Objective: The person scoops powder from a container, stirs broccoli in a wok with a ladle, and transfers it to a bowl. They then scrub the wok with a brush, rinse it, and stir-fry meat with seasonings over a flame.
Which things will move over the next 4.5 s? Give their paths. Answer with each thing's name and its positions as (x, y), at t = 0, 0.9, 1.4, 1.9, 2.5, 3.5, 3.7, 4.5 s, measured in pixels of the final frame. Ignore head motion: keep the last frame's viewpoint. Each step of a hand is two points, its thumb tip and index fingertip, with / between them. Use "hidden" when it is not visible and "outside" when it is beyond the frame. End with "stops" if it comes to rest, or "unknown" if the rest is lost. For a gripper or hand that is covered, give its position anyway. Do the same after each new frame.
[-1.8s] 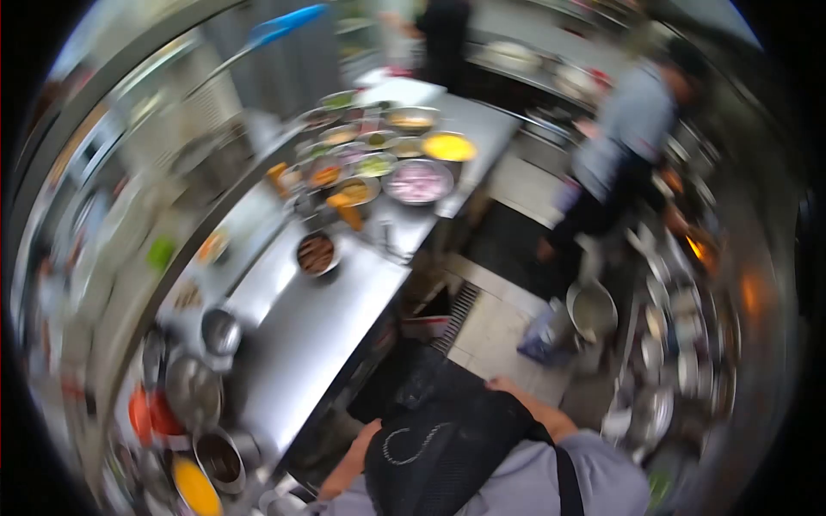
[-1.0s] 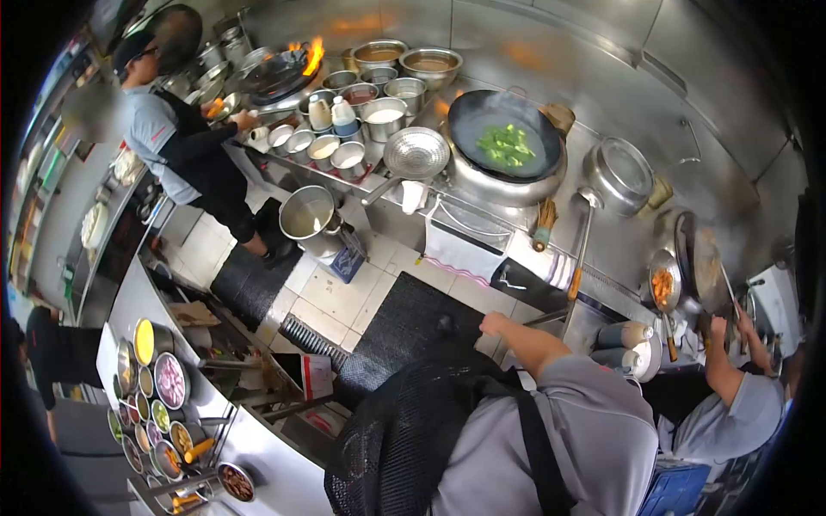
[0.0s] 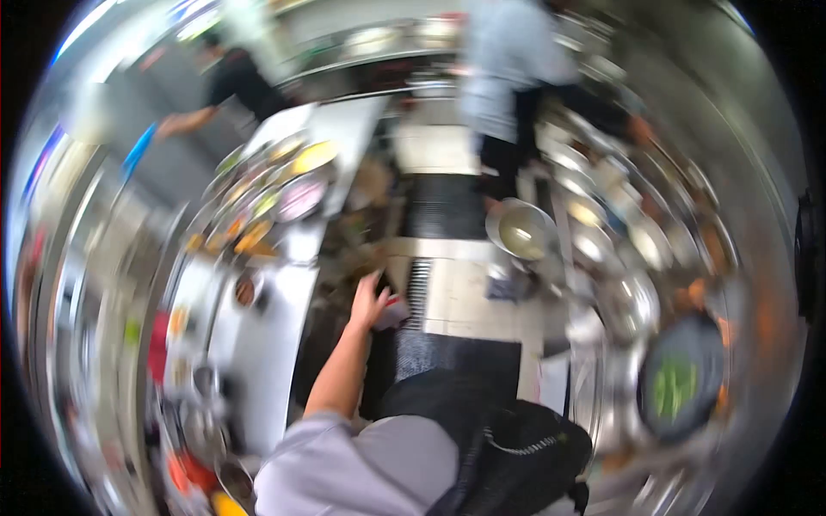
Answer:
steel powder container: hidden (245, 256) (383, 312) (430, 334) (459, 335) (490, 350) (497, 357) (551, 347)
small metal spoon: hidden (184, 256) (323, 320) (398, 340) (457, 351) (496, 384) (507, 392) (689, 381)
left hand: (384, 289)/(376, 274) (195, 297)/(181, 291) (312, 334)/(301, 323) (367, 353)/(362, 345) (416, 356)/(413, 348) (457, 375)/(456, 365) (468, 383)/(470, 373) (553, 377)/(558, 365)
right hand: (520, 409)/(525, 408) (297, 299)/(291, 283) (333, 322)/(338, 317) (425, 332)/(426, 334) (478, 366)/(476, 367) (514, 406)/(512, 404) (523, 417)/(521, 415) (692, 408)/(691, 407)

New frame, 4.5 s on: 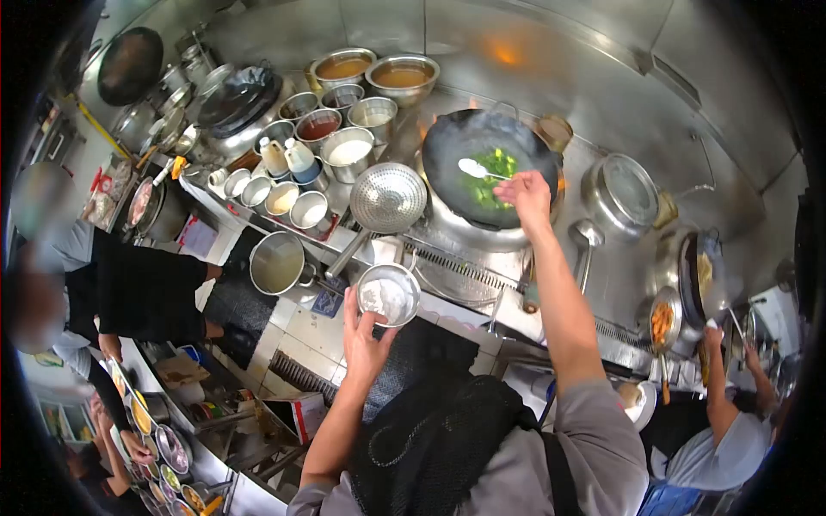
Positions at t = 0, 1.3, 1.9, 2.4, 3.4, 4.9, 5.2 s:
long steel ladle with wooden handle: (586, 258) (586, 258) (586, 258) (586, 258) (605, 265) (531, 230) (562, 228)
left hand: (394, 326)/(381, 320) outside unknown
right hand: (517, 178)/(515, 179) (295, 398)/(290, 387) (322, 400)/(324, 389) (447, 342)/(453, 340) (603, 298)/(610, 288) (557, 256)/(554, 235) (589, 259)/(586, 238)

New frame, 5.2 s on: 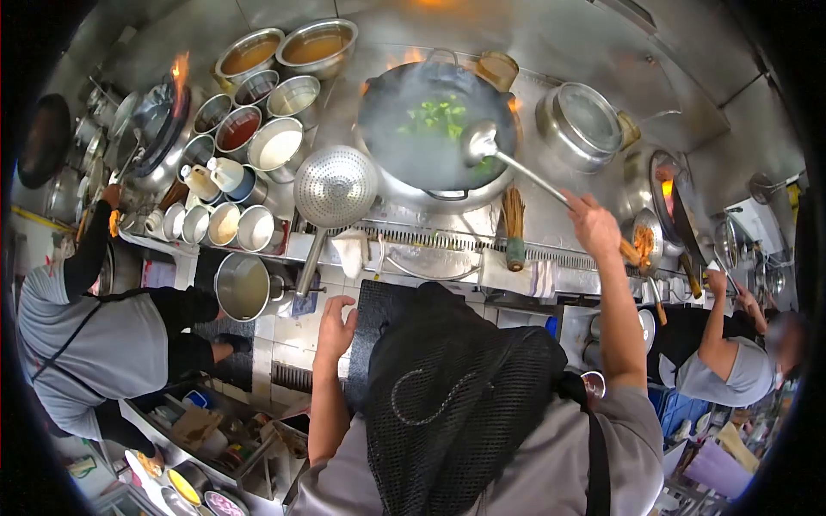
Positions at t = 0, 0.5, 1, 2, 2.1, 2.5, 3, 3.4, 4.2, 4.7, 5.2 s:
long steel ladle with wooden handle: (532, 177) (513, 168) (465, 150) (576, 159) (619, 158) (645, 173) (616, 148) (625, 137) (612, 143) (604, 98) (603, 138)
left hand: (354, 308)/(349, 298) (357, 312)/(352, 303) (364, 323)/(358, 315) (371, 308)/(368, 299) (378, 307)/(377, 297) (482, 243)/(486, 228) (595, 155)/(593, 145) (618, 136)/(602, 127) (542, 192)/(533, 193) (359, 333)/(350, 333) (356, 360)/(356, 365)
right hand: (573, 213)/(566, 192) (543, 203)/(537, 181) (486, 188)/(487, 171) (573, 225)/(580, 209) (604, 221)/(616, 200) (631, 192)/(636, 192) (601, 151)/(594, 157) (593, 159)/(593, 163) (599, 159)/(599, 160) (594, 111)/(594, 113) (596, 141)/(595, 145)

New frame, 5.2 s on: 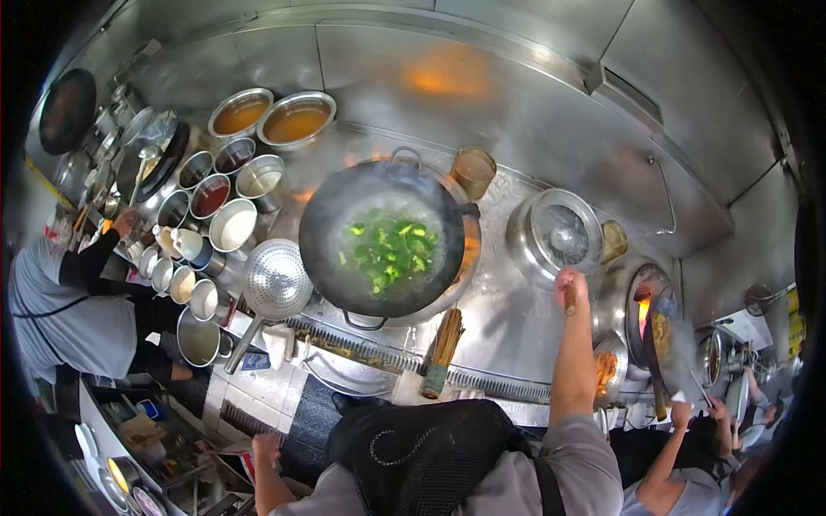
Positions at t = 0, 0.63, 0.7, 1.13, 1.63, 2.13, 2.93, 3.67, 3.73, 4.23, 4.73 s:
long steel ladle with wooden handle: (568, 264) (555, 196) (559, 196) (573, 276) (575, 226) (573, 246) (553, 210) (446, 296) (437, 296) (419, 301) (410, 312)
left hand: (278, 431)/(277, 435) (291, 443)/(291, 445) (292, 444)/(291, 446) (281, 422)/(280, 426) (291, 431)/(290, 433) (294, 440)/(294, 442) (289, 434)/(288, 438) (279, 416)/(280, 422) (272, 406)/(274, 411) (289, 441)/(288, 445) (269, 424)/(269, 426)
right hand: (563, 264)/(561, 269) (548, 204)/(547, 207) (551, 214)/(554, 211) (565, 285)/(571, 283) (574, 225)/(579, 227) (561, 260)/(575, 250) (556, 207)/(559, 212) (444, 323)/(454, 304) (437, 325)/(445, 308) (416, 320)/(419, 309) (410, 324)/(409, 322)

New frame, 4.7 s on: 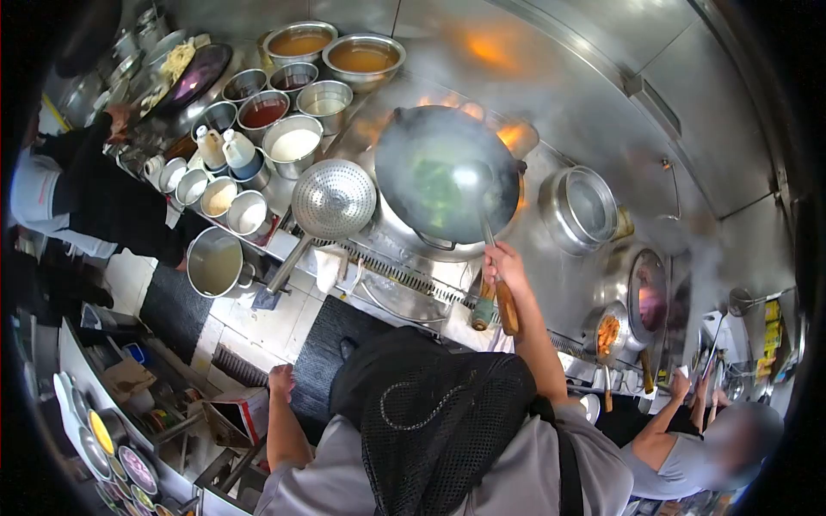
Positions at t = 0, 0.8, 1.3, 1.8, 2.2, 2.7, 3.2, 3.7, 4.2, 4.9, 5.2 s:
long steel ladle with wooden handle: (488, 235) (540, 251) (537, 313) (513, 280) (483, 261) (479, 264) (502, 260) (513, 259) (513, 255) (474, 247) (476, 250)
left hand: (291, 362)/(291, 364) (289, 361)/(288, 362) (293, 358)/(290, 357) (295, 349)/(294, 350) (292, 380)/(290, 383) (290, 372)/(291, 374) (294, 355)/(293, 359) (293, 369)/(293, 375) (292, 366)/(291, 368) (292, 367)/(292, 371) (292, 375)/(292, 377)
right hand: (488, 246)/(485, 245) (549, 260)/(548, 261) (530, 336)/(544, 322) (521, 326)/(530, 305) (490, 296)/(495, 275) (496, 277)/(490, 276) (505, 276)/(501, 270) (512, 274)/(512, 265) (509, 274)/(512, 264) (476, 268)/(477, 255) (483, 277)/(482, 262)

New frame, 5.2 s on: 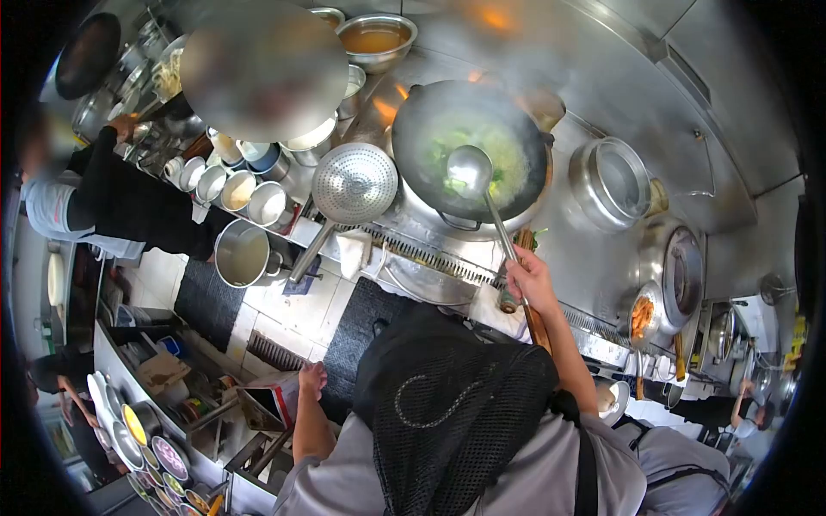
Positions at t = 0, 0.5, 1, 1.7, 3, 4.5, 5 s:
long steel ladle with wooden handle: (501, 230) (519, 244) (580, 244) (500, 165) (550, 239) (584, 260) (559, 277)
white cloth: (354, 252) (354, 252) (354, 252) (354, 252) (354, 252) (348, 259) (322, 243)
perforated steel strainer with handle: (354, 183) (354, 183) (354, 183) (354, 183) (358, 188) (381, 185) (381, 185)
left hand: (321, 360)/(321, 362) (319, 348)/(319, 350) (322, 349)/(321, 354) (336, 322)/(328, 320) (328, 265)/(321, 247) (340, 253)/(347, 242) (305, 242)/(331, 208)
right hand: (508, 259)/(507, 243) (533, 260)/(526, 250) (583, 291)/(593, 267) (516, 202)/(516, 177) (572, 270)/(571, 247) (577, 288)/(587, 278) (543, 304)/(560, 287)

